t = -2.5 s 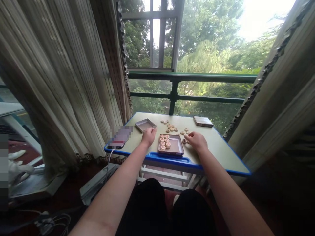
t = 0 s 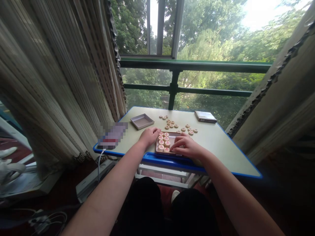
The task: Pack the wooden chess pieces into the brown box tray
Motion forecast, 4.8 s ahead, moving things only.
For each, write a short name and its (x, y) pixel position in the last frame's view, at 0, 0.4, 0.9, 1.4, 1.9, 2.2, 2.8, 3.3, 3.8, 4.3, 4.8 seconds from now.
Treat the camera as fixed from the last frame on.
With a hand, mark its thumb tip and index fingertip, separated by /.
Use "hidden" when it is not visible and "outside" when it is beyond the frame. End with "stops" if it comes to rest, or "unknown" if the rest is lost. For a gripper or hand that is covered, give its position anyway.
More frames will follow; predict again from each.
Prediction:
round wooden chess piece with red character: hidden hidden hidden (191, 140) (192, 139) (191, 137) (182, 136) (178, 137) (174, 144) stops
right hand: (172, 149)/(170, 151) (174, 147)/(173, 149) (174, 146)/(170, 148) (193, 130)/(190, 130) (192, 135)/(191, 132) (190, 133)/(190, 130) (180, 135)/(178, 135) (177, 138)/(175, 134) (177, 144)/(173, 142) (175, 146)/(174, 143) (174, 148)/(174, 145)

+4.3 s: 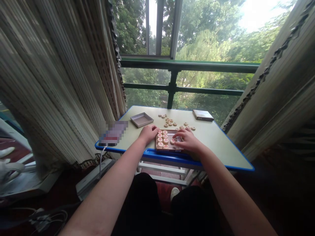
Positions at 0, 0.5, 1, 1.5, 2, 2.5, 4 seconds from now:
round wooden chess piece with red character: (173, 141) (172, 142) (167, 145) stops
right hand: (173, 142)/(173, 140) (173, 144)/(173, 141) (168, 148)/(169, 144) (168, 147)/(169, 144) (168, 147)/(168, 144) (168, 147)/(166, 143) (185, 133)/(184, 132)

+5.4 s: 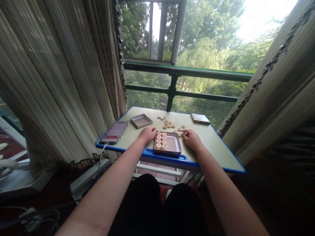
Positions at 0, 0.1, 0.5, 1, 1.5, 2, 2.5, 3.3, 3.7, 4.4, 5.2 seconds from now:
round wooden chess piece with black character: hidden hidden (184, 134) (187, 129) (189, 124) (181, 128) (181, 129) (179, 131) (173, 140) stops
left hand: (157, 128)/(157, 133) (157, 128)/(157, 133) (157, 129)/(156, 132) (160, 123)/(160, 125) (161, 119)/(166, 114) (163, 120)/(168, 118) (163, 123)/(168, 123) (163, 122)/(167, 122) (164, 123)/(169, 123) (166, 123)/(168, 124) (161, 122)/(166, 119)
right hand: (184, 135)/(181, 131) (184, 135)/(181, 132) (184, 135)/(182, 132) (188, 129)/(184, 129) (186, 121)/(186, 122) (181, 125)/(179, 126) (184, 128)/(179, 127) (179, 132)/(178, 131) (176, 138)/(173, 137) (177, 137)/(175, 136) (178, 127)/(177, 125)

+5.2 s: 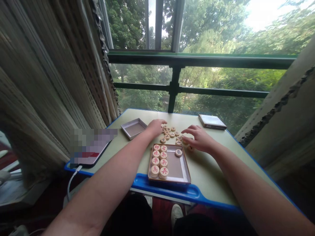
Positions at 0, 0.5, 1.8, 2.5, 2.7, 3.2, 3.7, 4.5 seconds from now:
round wooden chess piece with black character: hidden hidden (171, 130) (180, 126) (182, 128) (182, 128) (182, 136) (178, 160)
right hand: (184, 136)/(182, 133) (184, 136)/(182, 136) (183, 137)/(182, 137) (184, 133)/(182, 128) (183, 132)/(183, 128) (186, 133)/(184, 129) (185, 140)/(184, 136) (181, 163)/(179, 162)

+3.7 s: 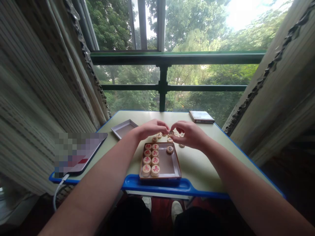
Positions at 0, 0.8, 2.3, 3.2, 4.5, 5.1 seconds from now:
round wooden chess piece with black character: (171, 133) (168, 157) (170, 155) stops
round wooden chess piece with black character: hidden hidden hidden (158, 130) (165, 127) (169, 126)
left hand: (168, 131)/(169, 131) (165, 134)/(167, 135) (153, 132)/(159, 127) (154, 131)/(162, 128) (165, 130)/(166, 126) (169, 130)/(170, 124)
right hand: (172, 137)/(171, 133) (169, 160)/(168, 159) (179, 133)/(176, 134) (177, 135)/(174, 131) (172, 126)/(172, 121) (171, 127)/(172, 124)

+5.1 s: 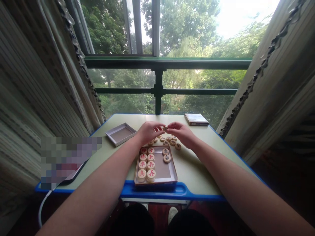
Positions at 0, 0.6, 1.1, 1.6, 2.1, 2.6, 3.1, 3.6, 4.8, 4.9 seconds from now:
round wooden chess piece with black character: (166, 128) (167, 128) (167, 139) (166, 150) stops
left hand: (166, 132)/(166, 126) (167, 131)/(166, 127) (165, 132)/(162, 132) (162, 138)/(160, 139) (157, 132)/(157, 134) (153, 131)/(158, 130) (155, 135)/(159, 130) (158, 133)/(160, 133) (159, 134)/(159, 135) (159, 135)/(159, 135)
right hand: (167, 130)/(168, 126) (167, 133)/(167, 128) (167, 143)/(166, 138) (168, 152)/(166, 147) (169, 151)/(165, 148) (173, 138)/(169, 137) (176, 136)/(173, 132) (176, 132)/(173, 132) stops

